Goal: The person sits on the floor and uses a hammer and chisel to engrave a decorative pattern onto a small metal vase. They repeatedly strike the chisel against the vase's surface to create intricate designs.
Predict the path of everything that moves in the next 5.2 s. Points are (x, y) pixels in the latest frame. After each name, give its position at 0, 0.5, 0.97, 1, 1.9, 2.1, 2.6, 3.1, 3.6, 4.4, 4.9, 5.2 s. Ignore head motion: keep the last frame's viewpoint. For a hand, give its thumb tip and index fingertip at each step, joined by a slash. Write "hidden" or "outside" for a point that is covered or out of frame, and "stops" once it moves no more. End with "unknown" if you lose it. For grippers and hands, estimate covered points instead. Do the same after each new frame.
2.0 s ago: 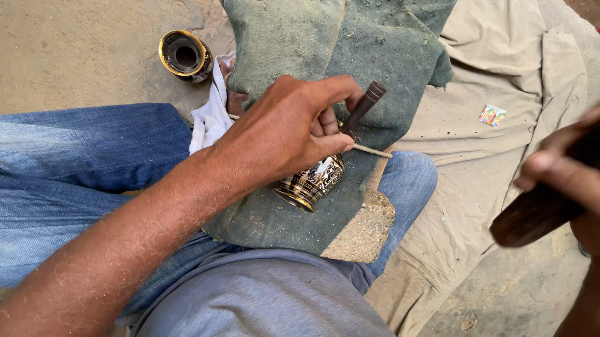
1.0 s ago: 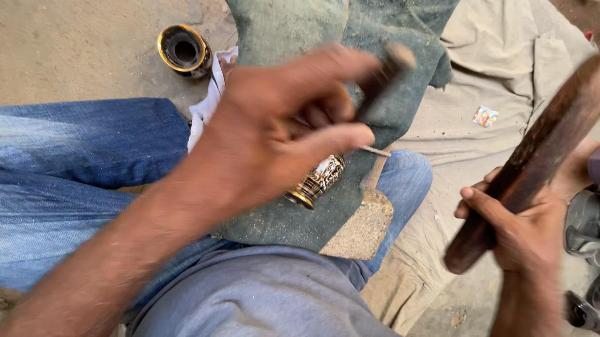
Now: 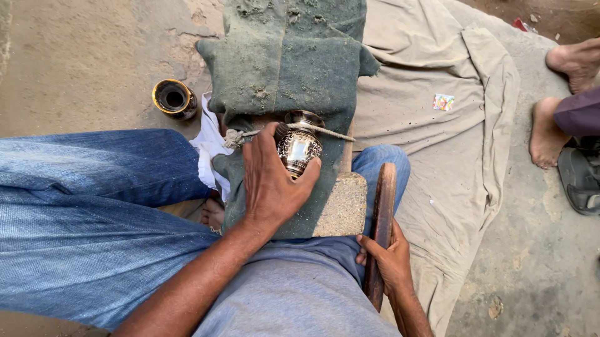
dark metal chisel: (280, 137) (286, 147) (283, 145) (273, 152) (336, 114) (334, 110) (341, 113) (302, 141) (321, 270) (331, 121) (341, 130) (341, 128)
long wooden mallet stick: (381, 236) (379, 232) (381, 236) (381, 236) (435, 174) (469, 141) (434, 122) (405, 156) (423, 200) (477, 161) (444, 140) (488, 126)
left hand: (316, 162)/(278, 125) (323, 157)/(285, 132) (304, 162)/(279, 134) (291, 159)/(275, 137) (331, 137)/(334, 111) (331, 137)/(335, 107) (337, 133)/(343, 100) (316, 152)/(309, 135) (320, 295)/(327, 266) (325, 148)/(330, 114) (331, 153)/(342, 116) (331, 153)/(344, 115)
right hand: (360, 238)/(372, 215) (359, 237)/(370, 217) (359, 239)/(370, 221) (359, 239)/(369, 222) (406, 214)/(428, 182) (408, 194)/(419, 161) (446, 169)/(451, 146) (317, 225)/(341, 187) (356, 228)/(381, 207) (428, 193)/(443, 173) (450, 195)/(466, 179) (453, 180)/(468, 164)

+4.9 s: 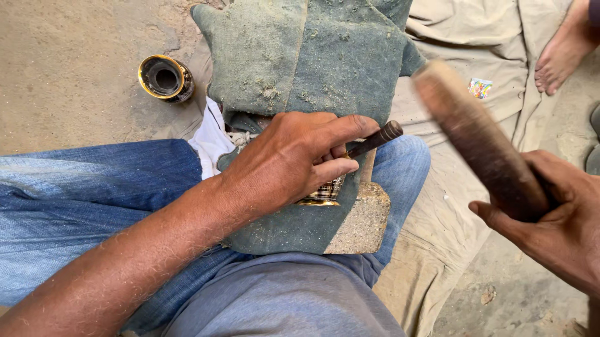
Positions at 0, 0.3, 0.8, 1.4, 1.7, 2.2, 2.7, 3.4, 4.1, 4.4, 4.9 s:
dark metal chisel: (369, 143) (370, 141) (373, 144) (380, 152) (383, 157) (386, 163) (385, 167) (381, 173) (381, 175) (379, 175) (368, 173)
long wooden mallet stick: (483, 145) (546, 139) (488, 171) (558, 175) (531, 194) outside outside (477, 232) outside outside (458, 222)
left hand: (353, 169)/(373, 127) (354, 169)/(376, 124) (358, 173)/(383, 127) (360, 180)/(393, 139) (360, 185)/(398, 144) (358, 187)/(404, 154) (354, 191)/(409, 158) (350, 192)/(398, 166) (348, 188)/(400, 167) stops
right hand: (479, 210)/(502, 195) (488, 198)/(509, 181) (475, 234)/(495, 213) (473, 233)/(500, 221) (480, 241)/(501, 230) (498, 235)/(522, 234) (497, 233)/(506, 243) (451, 272)/(476, 272) (494, 258)/(517, 258) (501, 265)/(537, 262) (422, 253)/(439, 247)

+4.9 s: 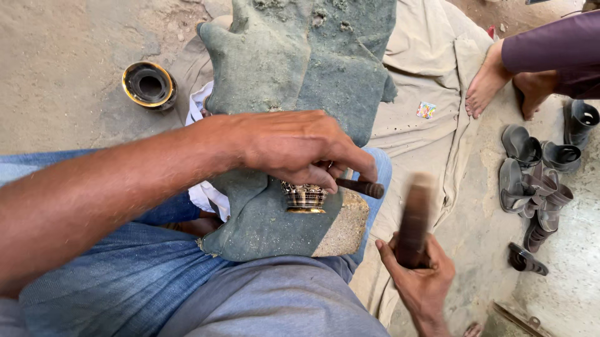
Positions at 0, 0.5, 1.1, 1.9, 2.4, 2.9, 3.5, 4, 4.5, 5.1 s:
dark metal chisel: (355, 185) (351, 143) (356, 157) (351, 149) (350, 144) (347, 139) (345, 136) (340, 132) (338, 132) (334, 129)
long wooden mallet stick: (414, 223) (468, 206) (458, 162) (458, 153) (485, 167) (440, 127) (433, 118) (418, 132) (492, 143) (493, 141)
left hand: (335, 196)/(382, 179) (338, 171)/(352, 140) (339, 180)/(366, 145) (334, 173)/(354, 143) (334, 165)/(353, 131) (334, 165)/(351, 132) (333, 163)/(350, 126) (330, 159)/(345, 117) (329, 158)/(342, 114) (327, 156)/(337, 112)
right hand: (387, 250)/(400, 245) (421, 237)/(438, 216) (412, 198)/(422, 181) (421, 193)/(428, 177) (438, 178)/(457, 157) (436, 176)/(446, 153) (439, 168)/(448, 146) (438, 160)/(453, 136) (454, 138)/(470, 119) (450, 137)/(466, 122)

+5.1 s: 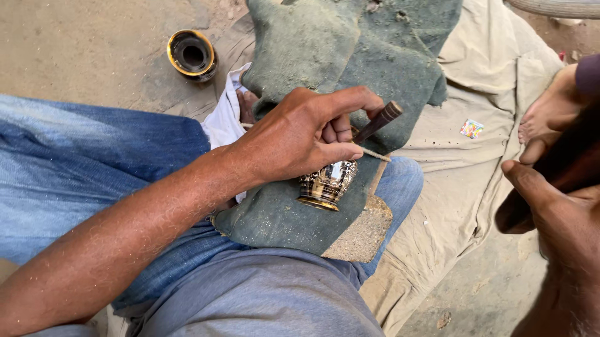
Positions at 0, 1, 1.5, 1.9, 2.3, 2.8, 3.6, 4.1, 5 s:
dark metal chisel: (373, 125) (374, 129) (324, 130) (331, 128) (333, 130) (335, 132) (343, 135) (349, 137) (358, 141)
long wooden mallet stick: (560, 170) (501, 141) (495, 91) (479, 71) (459, 111) (458, 90) (455, 125) (484, 89) (542, 114)
left hand: (359, 154)/(380, 107) (356, 156)/(379, 109) (339, 151)/(322, 129) (342, 154)/(333, 114) (342, 156)/(333, 119) (341, 161)/(338, 119) (345, 165)/(344, 120) (348, 169)/(353, 119) (349, 171)/(362, 120)
right hand: (505, 158)/(528, 144) (515, 151)/(529, 132) (529, 156)/(541, 143) (526, 135)/(536, 113) (524, 123)/(528, 98) (524, 124)/(530, 89) (510, 145)/(522, 132) (508, 145)/(523, 138) (511, 185)/(523, 177)

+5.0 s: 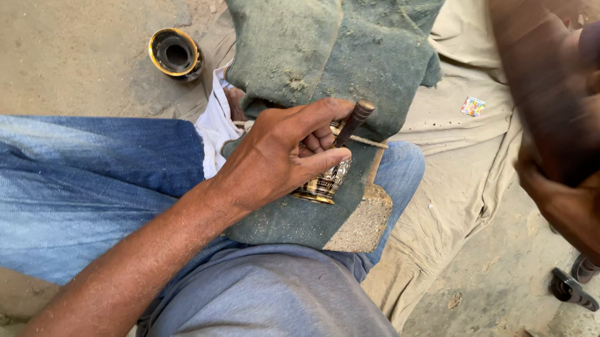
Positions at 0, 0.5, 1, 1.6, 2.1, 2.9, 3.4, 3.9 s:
dark metal chisel: (350, 127) (352, 129) (344, 117) (298, 112) (308, 109) (313, 108) (318, 105) (320, 107)
long wooden mallet stick: (542, 84) (469, 121) (570, 74) (458, 21) (425, 18) (439, 56) (471, 9) (485, 12)
left hand: (343, 159)/(352, 106) (344, 160)/(355, 106) (341, 149)/(345, 96) (320, 132)/(302, 120) (326, 133)/(311, 114) (327, 132)/(318, 100) (330, 133)/(323, 99) (333, 133)/(324, 97)
right hand: (513, 161)/(525, 152) (513, 166)/(515, 147) (508, 135)/(518, 136) (530, 69)/(531, 53) (530, 53)/(514, 28) (528, 55)/(496, 20) (524, 63)/(497, 24) (516, 90)/(501, 47)

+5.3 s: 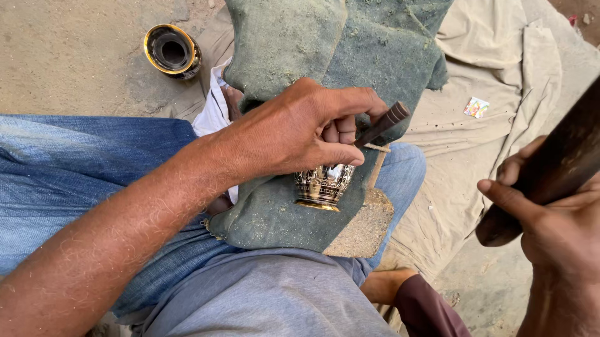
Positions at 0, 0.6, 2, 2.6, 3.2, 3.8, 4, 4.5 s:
dark metal chisel: (379, 126) (385, 144) (375, 141) (313, 111) (319, 116) (318, 126) (322, 127) (300, 115)
long wooden mallet stick: (558, 164) (542, 199) (515, 151) outside (472, 34) (535, 3) (522, 13) (492, 35)
left hand: (361, 163)/(387, 117) (359, 173)/(390, 135) (358, 173)/(386, 127) (332, 139)/(316, 118) (336, 145)/(316, 129) (338, 147)/(318, 137) (339, 148)/(321, 130) (329, 134)/(309, 108)
right hand: (488, 184)/(524, 155) (524, 173)/(557, 178) (537, 210)/(534, 180) (555, 80)/(586, 78) (533, 51)/(557, 31) (551, 69)/(570, 40) (552, 87)/(570, 57) (573, 94)/(599, 57)

